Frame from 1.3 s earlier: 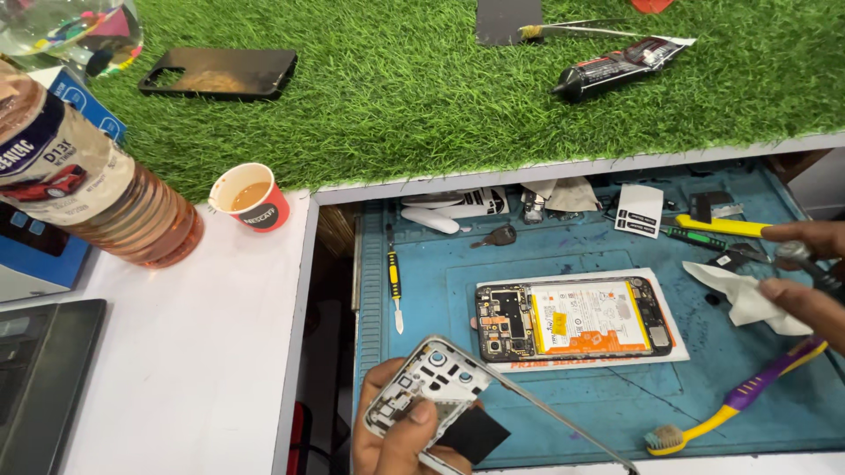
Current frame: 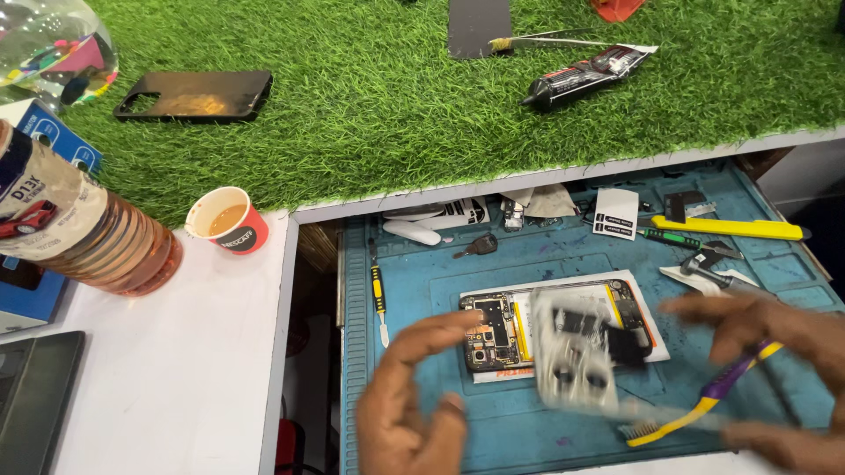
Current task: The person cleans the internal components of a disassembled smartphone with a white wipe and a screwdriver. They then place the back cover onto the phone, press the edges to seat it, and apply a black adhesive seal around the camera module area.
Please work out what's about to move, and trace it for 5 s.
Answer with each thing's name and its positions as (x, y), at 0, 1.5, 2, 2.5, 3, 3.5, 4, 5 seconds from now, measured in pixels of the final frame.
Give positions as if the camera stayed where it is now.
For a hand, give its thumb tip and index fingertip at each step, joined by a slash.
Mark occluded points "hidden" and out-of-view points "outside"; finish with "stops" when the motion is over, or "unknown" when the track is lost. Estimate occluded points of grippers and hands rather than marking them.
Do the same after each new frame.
phone back frame with camera lenses: (660, 369) (668, 236) stops
left hand: (453, 407)/(460, 339) (499, 404)/(481, 346) (499, 410)/(483, 350) (496, 400)/(478, 323) (507, 393)/(464, 310) (503, 404)/(457, 314) stops
right hand: (721, 431)/(715, 348) (664, 331)/(638, 307) (628, 296)/(635, 278) (614, 293)/(623, 270) (570, 293)/(580, 277) (524, 298)/(534, 285) (524, 296)/(533, 279) (507, 297)/(514, 280)

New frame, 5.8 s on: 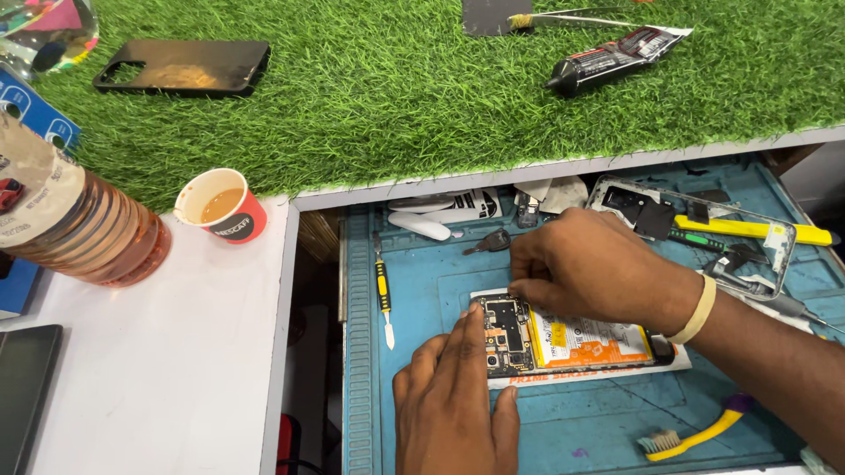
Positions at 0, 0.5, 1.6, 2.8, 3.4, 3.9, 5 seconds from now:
phone back frame with camera lenses: (691, 235) (691, 235) (691, 235) (665, 239) (675, 278) (567, 328) (570, 331)
left hand: (508, 395)/(469, 303) (507, 394)/(467, 306) (508, 394)/(463, 309) (536, 404)/(486, 320) (480, 399)/(453, 302) (515, 395)/(463, 294) (517, 381)/(461, 293)
right hand: (518, 293)/(523, 281) (516, 296)/(523, 282) (513, 295)/(520, 283) (680, 302)/(681, 204) (704, 328)/(694, 213) (611, 367)/(564, 264) (605, 376)/(564, 267)

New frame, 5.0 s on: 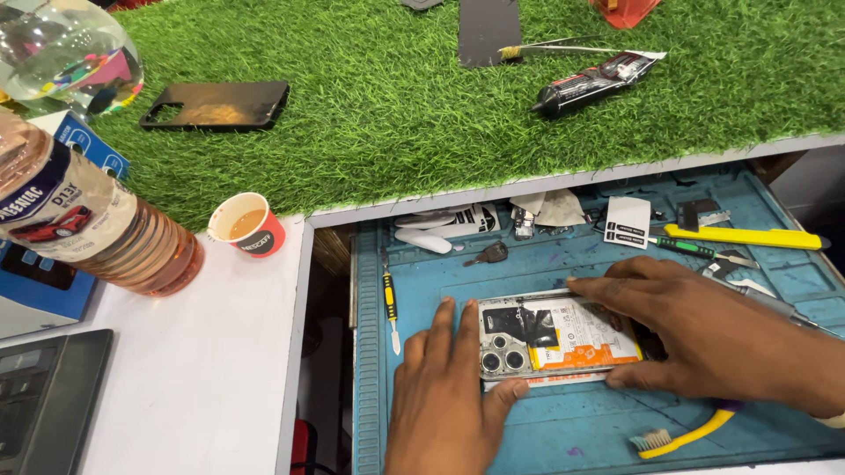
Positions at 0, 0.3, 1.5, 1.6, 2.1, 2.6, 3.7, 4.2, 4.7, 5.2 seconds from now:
phone back frame with camera lenses: (568, 335) (565, 336) (562, 338) (561, 338) (562, 344) (562, 349) (569, 362) (586, 404) (577, 412) (556, 418)
opened smartphone with white backing sheet: (570, 338) (570, 338) (570, 338) (570, 338) (570, 338) (570, 338) (572, 357) (579, 392) (555, 398) (544, 400)
left hand: (522, 387)/(466, 302) (505, 390)/(469, 294) (494, 402)/(465, 296) (496, 400)/(467, 294) (500, 404)/(470, 299) (496, 414)/(469, 309) (506, 378)/(458, 303) (516, 411)/(500, 387) (535, 430)/(516, 400) (535, 422)/(511, 413)
right hand: (611, 382)/(568, 276) (618, 390)/(576, 280) (651, 385)/(610, 284) (654, 385)/(608, 284) (653, 392)/(613, 292) (649, 399)/(617, 295) (622, 393)/(602, 296) (608, 429)/(592, 384) (583, 437)/(569, 396) (572, 444)/(573, 413)

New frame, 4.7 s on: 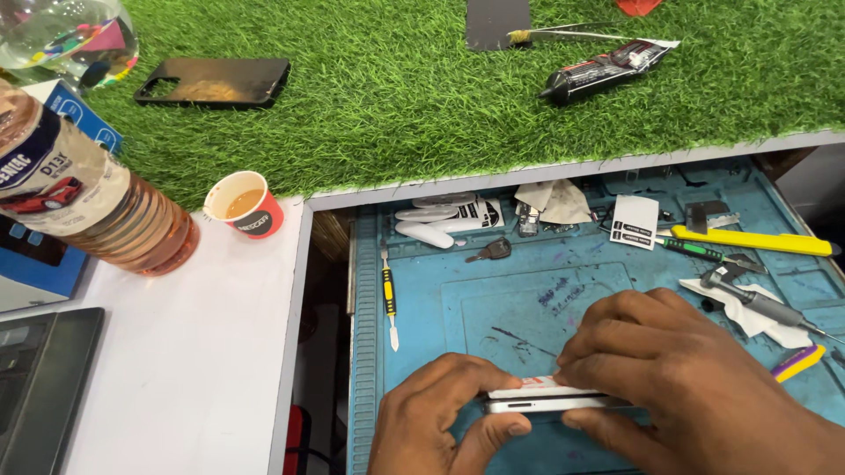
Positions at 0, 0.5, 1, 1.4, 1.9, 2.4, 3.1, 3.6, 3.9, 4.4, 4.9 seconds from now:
phone back frame with camera lenses: (574, 404) (553, 411) (573, 353) (614, 342) (614, 355) (535, 286) (546, 352) (555, 362) (551, 342) (557, 349) (547, 348)
opened smartphone with white backing sheet: (554, 389) (543, 392) (579, 333) (663, 329) (677, 341) (564, 297) (573, 360) (580, 369) (572, 346) (577, 352) (564, 348)
left hand: (531, 420)/(512, 391) (531, 413)/(506, 403) (530, 351)/(502, 309) (612, 350)/(595, 311) (623, 368)/(591, 317) (517, 229)/(501, 229) (528, 343)/(486, 276) (535, 370)/(484, 296) (509, 392)/(458, 323) (518, 353)/(516, 326) (484, 339)/(479, 329)
right hand: (578, 429)/(566, 388) (567, 435)/(568, 405) (606, 365)/(599, 334) (662, 367)/(647, 305) (651, 378)/(640, 327) (564, 352)/(563, 322) (602, 357)/(593, 328) (600, 350)/(601, 338) (582, 321)/(566, 304) (570, 325)/(554, 297) (560, 372)/(534, 325)

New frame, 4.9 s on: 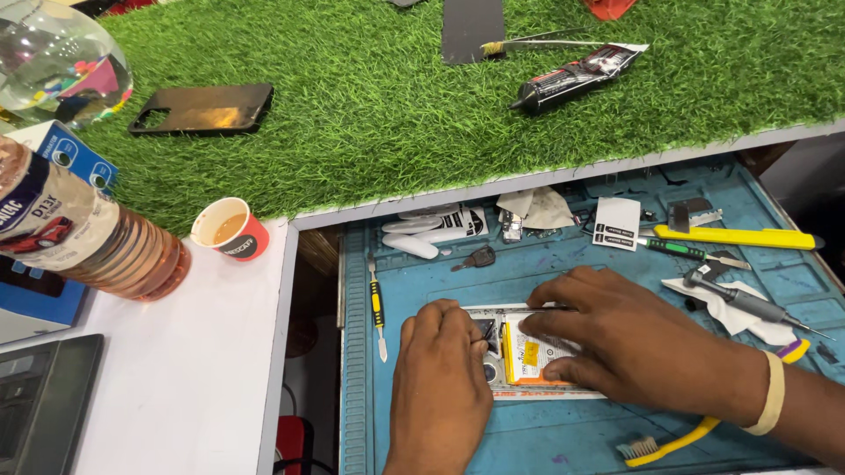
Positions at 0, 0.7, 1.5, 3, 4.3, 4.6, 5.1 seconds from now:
phone back frame with camera lenses: (541, 351) (538, 350) (520, 354) (556, 346) (554, 352) (551, 350) (558, 341)
left hand: (479, 345)/(473, 335) (473, 344)/(473, 330) (481, 339)/(480, 329) (542, 394)/(519, 301) (529, 407)/(521, 303) (524, 407)/(519, 304) (511, 379)/(514, 319)
right hand: (555, 375)/(528, 328) (555, 389)/(529, 327) (540, 371)/(497, 333) (639, 389)/(618, 300) (585, 397)/(571, 299) (583, 414)/(550, 307) (603, 381)/(568, 314)

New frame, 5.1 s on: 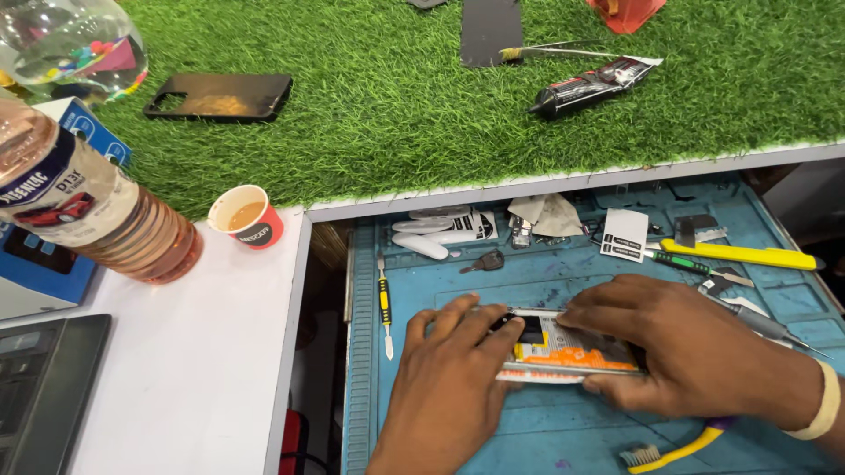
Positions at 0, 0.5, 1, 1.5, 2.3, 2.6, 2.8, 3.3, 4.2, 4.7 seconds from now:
phone back frame with camera lenses: (557, 346) (563, 345) (578, 369) (581, 367) (589, 368) (575, 360) (594, 365) (602, 345) (599, 389) (562, 378)
opened smartphone with white backing sheet: (558, 351) (574, 361) (592, 367) (598, 360) (605, 354) (622, 348) (627, 351) (672, 325) (646, 387) (599, 378)
left hand: (510, 381)/(515, 322) (505, 367)/(531, 336) (561, 388)/(557, 363) (548, 384)/(556, 360) (534, 384)/(564, 367) (578, 374)/(585, 349) (570, 378)/(576, 362) (585, 346)/(570, 331) (601, 424)/(583, 404) (535, 382)/(511, 351)
right hand: (600, 387)/(568, 320) (613, 381)/(593, 341) (622, 400)/(608, 360) (616, 399)/(602, 352) (636, 392)/(627, 361) (628, 385)/(620, 353) (624, 389)/(617, 355) (674, 364)/(652, 315) (645, 452)/(643, 389) (625, 392)/(624, 323)

